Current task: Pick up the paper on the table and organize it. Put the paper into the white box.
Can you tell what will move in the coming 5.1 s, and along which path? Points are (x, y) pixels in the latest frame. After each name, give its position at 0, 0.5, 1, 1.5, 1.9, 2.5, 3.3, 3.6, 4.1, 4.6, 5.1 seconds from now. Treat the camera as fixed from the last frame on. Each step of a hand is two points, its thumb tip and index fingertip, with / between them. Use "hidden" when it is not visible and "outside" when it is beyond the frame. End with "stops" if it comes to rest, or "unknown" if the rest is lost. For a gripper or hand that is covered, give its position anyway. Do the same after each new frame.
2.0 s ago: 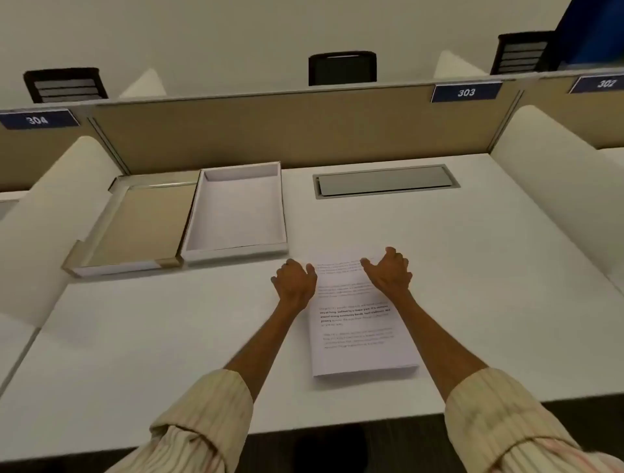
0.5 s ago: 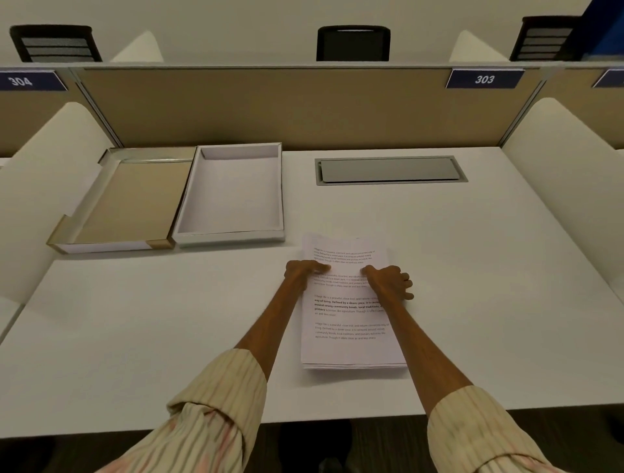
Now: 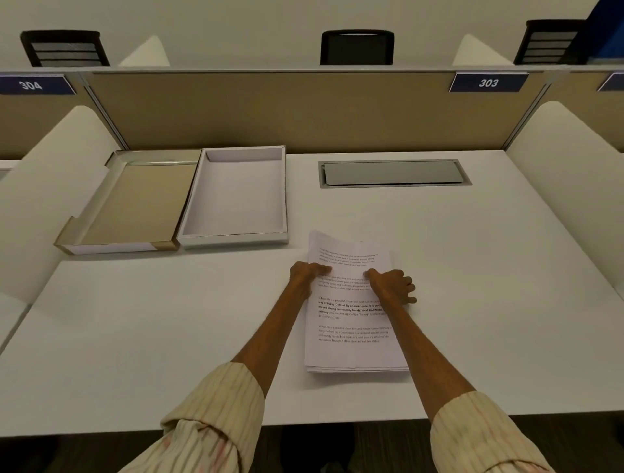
stack of printed paper: (353, 300) (354, 288) (336, 247) (335, 245) (329, 246) (324, 223) (330, 230) (330, 228) (321, 236) (280, 214) (233, 189)
left hand: (332, 275)/(319, 271) (341, 270)/(334, 257) (311, 238)/(306, 221) (316, 239)/(306, 221) (305, 236)/(298, 223) (299, 206)/(289, 207) (278, 174)/(274, 185) (292, 203)/(279, 194) (299, 237)/(282, 236) (255, 204)/(243, 214) (212, 188)/(211, 193)
right hand: (367, 277)/(391, 282) (371, 263)/(387, 260) (364, 239)/(370, 230) (352, 242)/(364, 223) (350, 241)/(354, 237) (345, 202)/(352, 205) (375, 168)/(369, 186) (372, 200)/(370, 195) (344, 235)/(351, 234) (304, 205)/(311, 212) (253, 179)/(266, 190)

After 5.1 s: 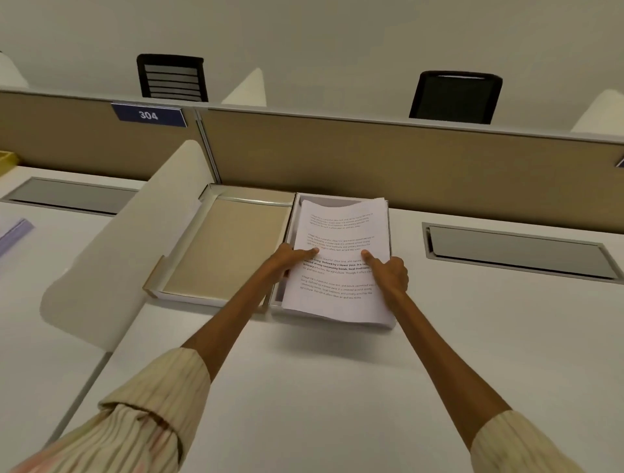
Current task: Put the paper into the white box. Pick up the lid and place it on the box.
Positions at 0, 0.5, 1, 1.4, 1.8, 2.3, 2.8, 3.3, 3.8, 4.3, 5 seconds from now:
stack of printed paper: (341, 258) (328, 235) (329, 237) (329, 239) (329, 241) (328, 243) (328, 242) (302, 253) stops
gold-edged box lid: (228, 248) (228, 248) (228, 248) (228, 248) (228, 248) (228, 248) (228, 248) (228, 248) (228, 248) (228, 243) (223, 235)
left hand: (319, 255)/(312, 255) (314, 250)/(307, 247) (312, 250)/(313, 254) (306, 252)/(304, 251) (304, 251)/(302, 252) (305, 251)/(303, 252) (306, 250)/(302, 249) (254, 248)/(255, 241) (198, 297)/(171, 278) (196, 289)/(144, 283) (201, 277)/(156, 261)
right hand: (367, 251)/(376, 262) (354, 245)/(365, 257) (357, 248)/(365, 258) (360, 260)/(371, 261) (360, 259)/(372, 261) (362, 258)/(373, 260) (364, 256)/(373, 260) (316, 244)/(318, 245) (228, 308)/(240, 283) (248, 299)/(240, 297) (217, 282)/(227, 280)

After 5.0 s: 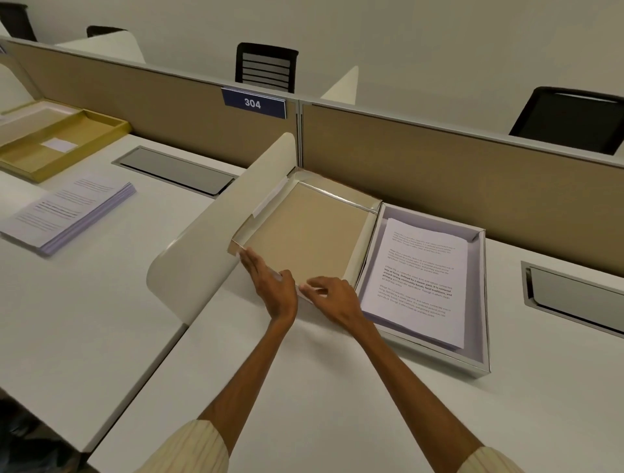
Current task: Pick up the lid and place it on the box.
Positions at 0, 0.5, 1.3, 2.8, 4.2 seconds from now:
gold-edged box lid: (307, 234) (345, 207) (397, 223) (425, 276) (417, 288)
left hand: (283, 274)/(246, 249) (337, 252)/(289, 224) (359, 260)/(349, 254) (382, 290)/(357, 279) (402, 250)/(384, 227)
right hand: (301, 284)/(307, 282) (328, 172)/(326, 182) (419, 215)/(431, 216) (489, 321)/(481, 331) (458, 263)/(474, 253)

